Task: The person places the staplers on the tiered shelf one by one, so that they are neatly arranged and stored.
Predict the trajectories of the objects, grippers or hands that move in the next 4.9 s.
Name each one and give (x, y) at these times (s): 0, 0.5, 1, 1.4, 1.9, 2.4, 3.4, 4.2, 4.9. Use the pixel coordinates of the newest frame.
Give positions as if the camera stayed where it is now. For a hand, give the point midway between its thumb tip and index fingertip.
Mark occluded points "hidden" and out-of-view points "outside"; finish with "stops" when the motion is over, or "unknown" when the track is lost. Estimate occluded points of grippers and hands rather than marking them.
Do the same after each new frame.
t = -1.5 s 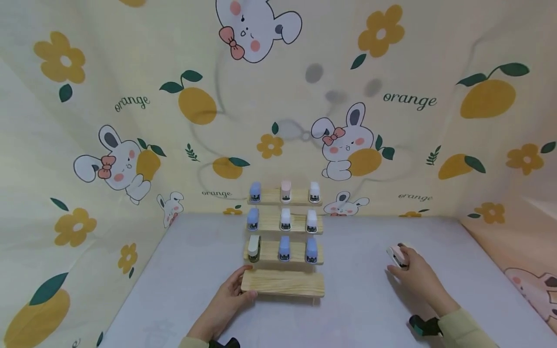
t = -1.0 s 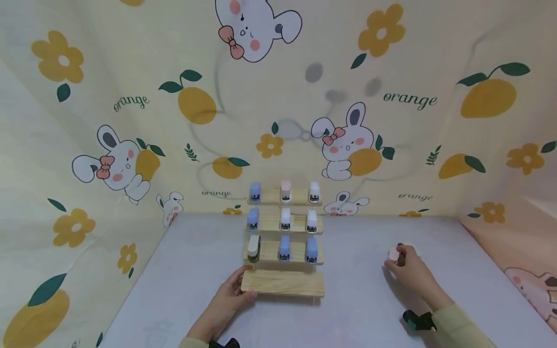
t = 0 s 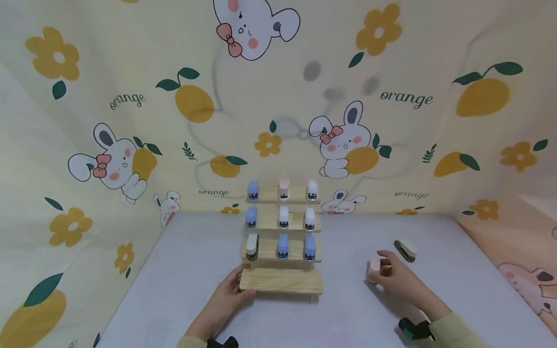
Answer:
pink mini stapler: (373, 268) (348, 281) (314, 292) (289, 287) (271, 278) (255, 274) stops
right hand: (377, 263) (348, 278) (317, 292) (293, 289) (277, 286) (262, 283) (269, 287) (313, 285) (382, 253)

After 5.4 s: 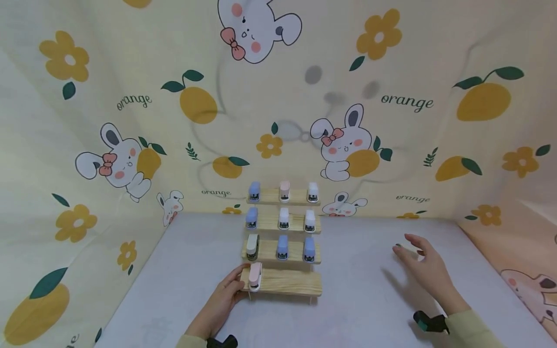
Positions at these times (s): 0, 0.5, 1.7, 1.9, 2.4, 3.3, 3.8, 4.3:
green and white mini stapler: (406, 251) (404, 253) (403, 252) (402, 252) (402, 253) (391, 263) (351, 266) (326, 282)
right hand: (406, 241) (416, 237) (406, 245) (405, 245) (405, 247) (396, 256) (356, 268) (331, 287)

